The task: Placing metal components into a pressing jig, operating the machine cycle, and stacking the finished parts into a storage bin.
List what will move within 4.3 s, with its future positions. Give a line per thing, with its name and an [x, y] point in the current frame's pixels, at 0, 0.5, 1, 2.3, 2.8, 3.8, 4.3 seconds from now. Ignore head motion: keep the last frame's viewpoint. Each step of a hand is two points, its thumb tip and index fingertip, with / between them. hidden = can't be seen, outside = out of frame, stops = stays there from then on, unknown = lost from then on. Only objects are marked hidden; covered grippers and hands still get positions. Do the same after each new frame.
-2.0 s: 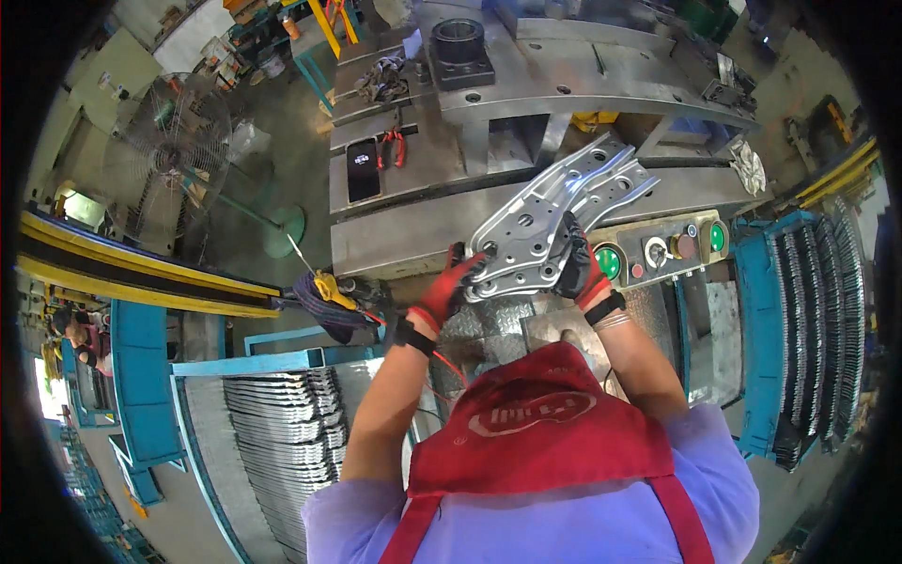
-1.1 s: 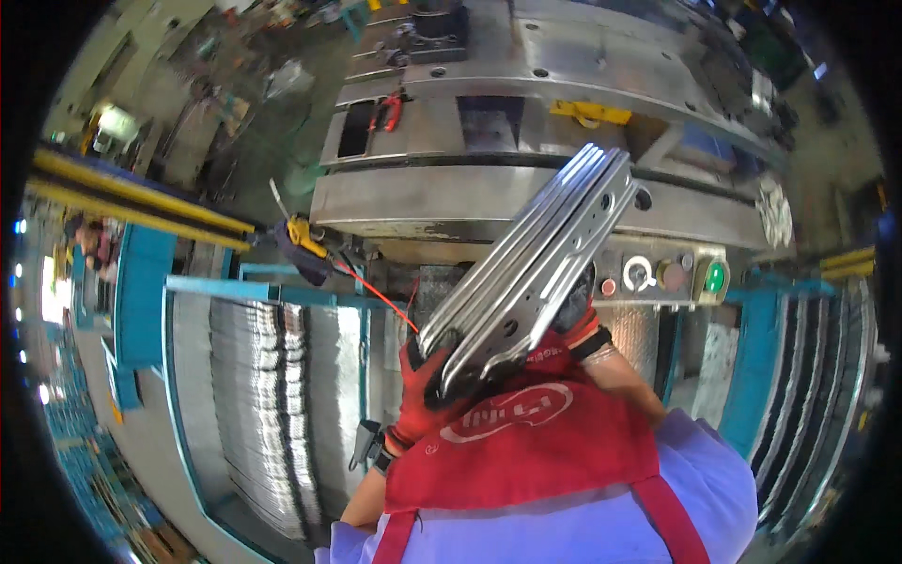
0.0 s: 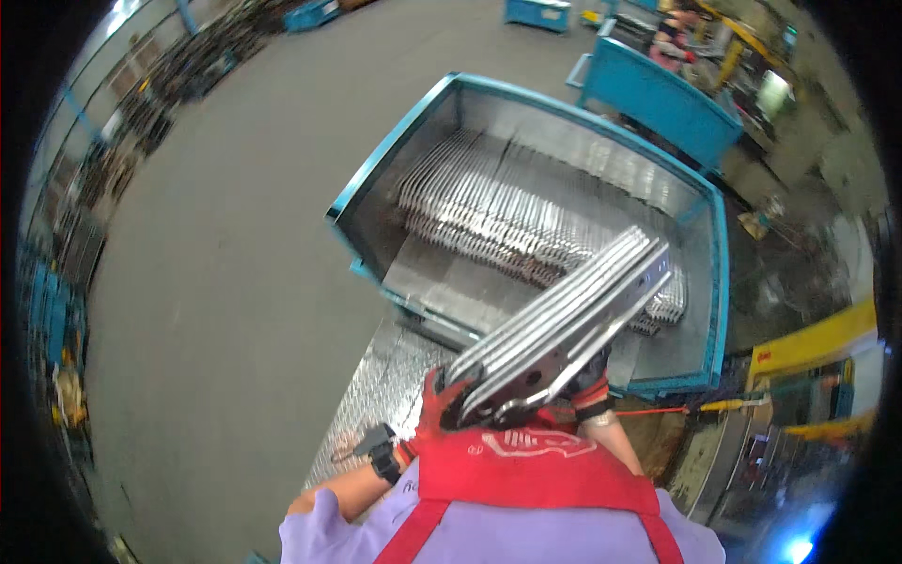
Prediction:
stack of pierced metal brackets: [561, 321] [456, 269] [408, 230] [439, 168] [440, 162] [431, 156] hidden
left hand: [477, 428]/[468, 383] [421, 369]/[390, 338] [332, 269]/[355, 267] [396, 190]/[415, 191] [416, 200]/[437, 200] [407, 251]/[422, 258] [473, 326]/[474, 326]
right hand: [566, 347]/[579, 326] [488, 266]/[463, 270] [426, 231]/[409, 231] [453, 162]/[459, 161] [445, 170]/[450, 171] [484, 282]/[490, 275] [461, 479]/[459, 479]

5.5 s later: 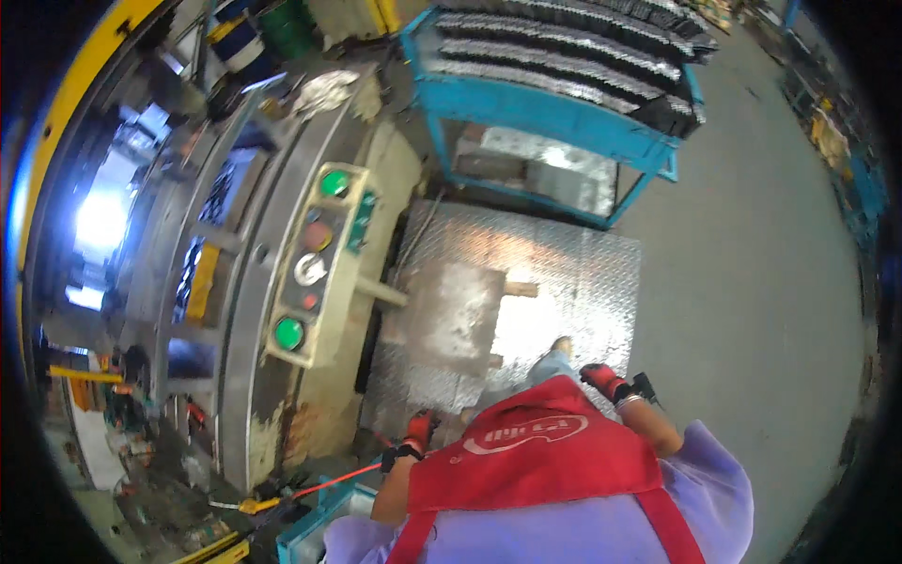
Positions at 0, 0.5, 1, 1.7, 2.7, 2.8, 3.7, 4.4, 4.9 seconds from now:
stack of stamped metal brackets: [665, 116] [665, 116] [665, 116] [665, 115] [639, 118] [634, 125] [562, 96] [304, 151] [307, 150]
left hand: [439, 423]/[435, 417] [559, 273]/[557, 266] [665, 137]/[649, 116] [688, 131]/[674, 110] [632, 119]/[613, 120] [628, 129]/[608, 125] [599, 160]/[557, 149] [271, 207]/[263, 204] [272, 205]/[248, 194]
right hand: [580, 374]/[579, 376] [650, 334]/[646, 343] [669, 295]/[667, 289] [673, 141]/[657, 144] [654, 121]/[637, 123] [647, 127]/[629, 129] [570, 85]/[563, 90] [317, 119]/[310, 138] [321, 132]/[318, 152]

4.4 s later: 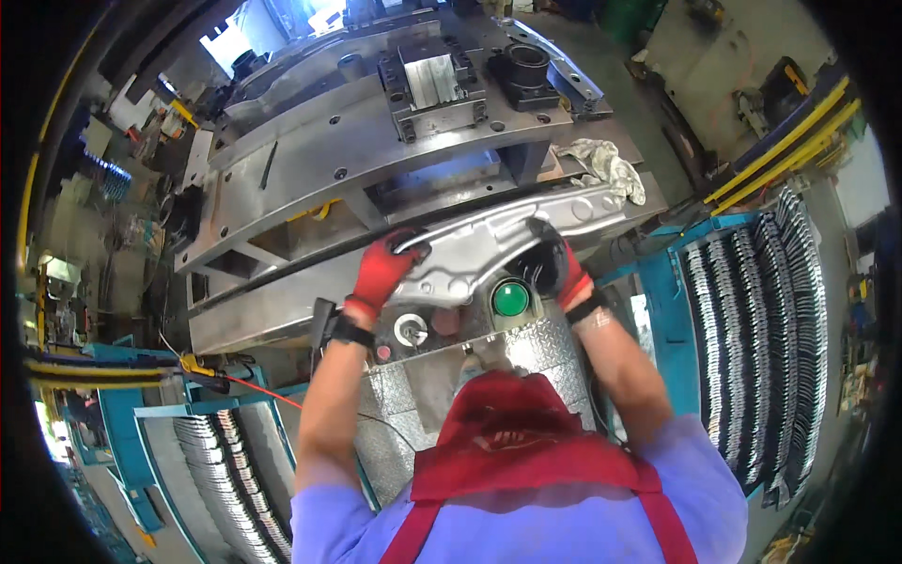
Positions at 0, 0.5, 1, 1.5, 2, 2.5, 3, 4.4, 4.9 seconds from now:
stack of stamped metal brackets: [500, 240] [508, 219] [492, 210] stops
stack of stamped metal brackets: [789, 202] [789, 202] [789, 202] [789, 202] [779, 188] [773, 190] [780, 201] [735, 238] [692, 310]
left hand: [418, 256]/[418, 234] [422, 249]/[414, 215] [593, 331]/[607, 289] [756, 246]/[749, 212] [780, 191]/[770, 169] [773, 195]/[767, 190] [772, 209]/[758, 181] [711, 264]/[712, 217] [644, 348]/[634, 313]
right hand: [545, 223]/[520, 227] [536, 218]/[514, 232] [623, 288]/[604, 288] [697, 349]/[685, 343] [681, 372]/[671, 368] [688, 360]/[681, 355] [737, 314]/[725, 304] [750, 246]/[747, 229] [707, 313]/[709, 289]

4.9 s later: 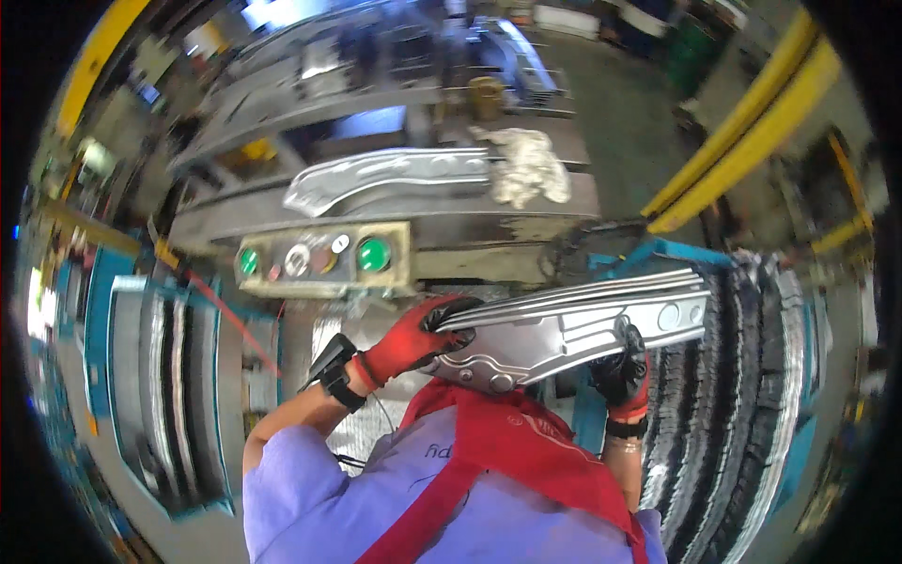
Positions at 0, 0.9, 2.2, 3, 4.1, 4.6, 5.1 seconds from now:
stack of stamped metal brackets: [564, 331] [347, 183] [368, 165] stops
thin metal hand tool: [233, 112] [233, 112] [238, 110] [214, 64] hidden hidden [207, 54]
left hand: [459, 342]/[466, 300] [287, 175]/[286, 154] [237, 124]/[234, 120] [224, 62]/[216, 60] [235, 41]/[236, 39] [242, 39]/[243, 36] [232, 43]/[229, 45]
right hand: [601, 349]/[617, 323] [418, 184]/[399, 181] [378, 179]/[384, 145] stops

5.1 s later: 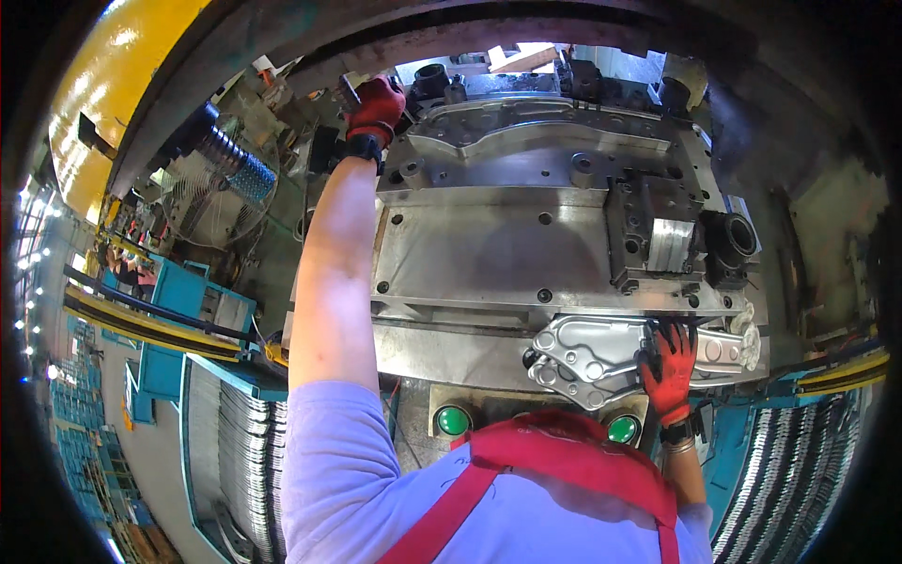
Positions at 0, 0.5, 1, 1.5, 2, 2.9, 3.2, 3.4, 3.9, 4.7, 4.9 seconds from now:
thin metal hand tool: [352, 93] [357, 87] hidden hidden hidden [357, 101] [355, 99] [358, 99] [408, 104] [432, 159] [453, 241]
left hand: [398, 85]/[390, 86] [416, 87]/[417, 76] [422, 89]/[431, 74] [402, 82]/[398, 78] [418, 86]/[417, 82] [422, 114]/[410, 114] [418, 99]/[399, 96] [422, 113]/[406, 104] [413, 126]/[414, 109] [457, 180]/[437, 153] [455, 271]/[451, 243]

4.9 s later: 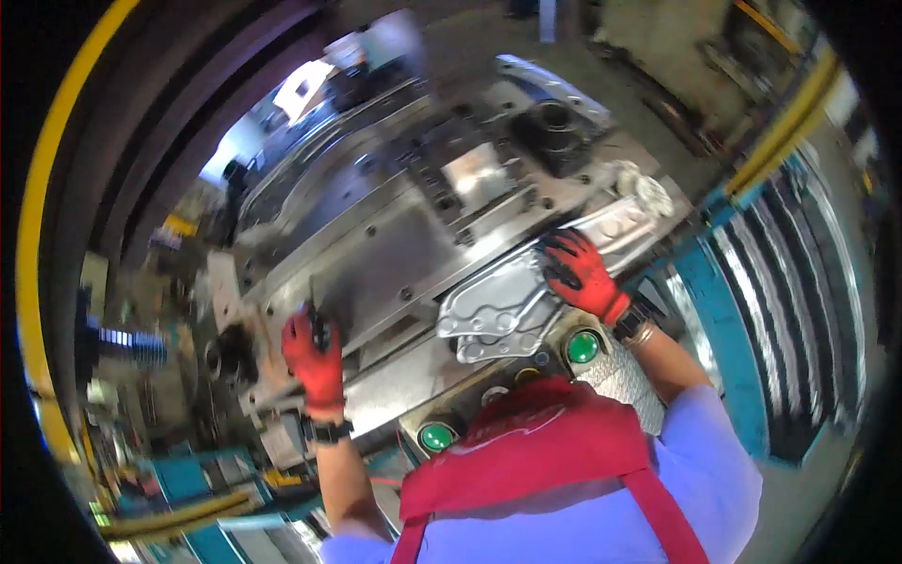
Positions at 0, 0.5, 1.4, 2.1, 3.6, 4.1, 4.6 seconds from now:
long thin yellow brush: hidden [591, 145] [636, 125] [320, 192] [260, 210] [273, 227] [606, 176]
left hand: [329, 325]/[310, 306] [345, 353]/[325, 331] [427, 372]/[410, 351] [461, 414]/[444, 397] [444, 423]/[424, 404] [461, 417]/[447, 397] [493, 391]/[488, 369]
right hand: [552, 284]/[550, 248] [610, 148]/[620, 147] [669, 141]/[665, 141] [406, 188]/[396, 172] [287, 208]/[288, 178] [308, 226]/[311, 205] [669, 259]/[682, 236]

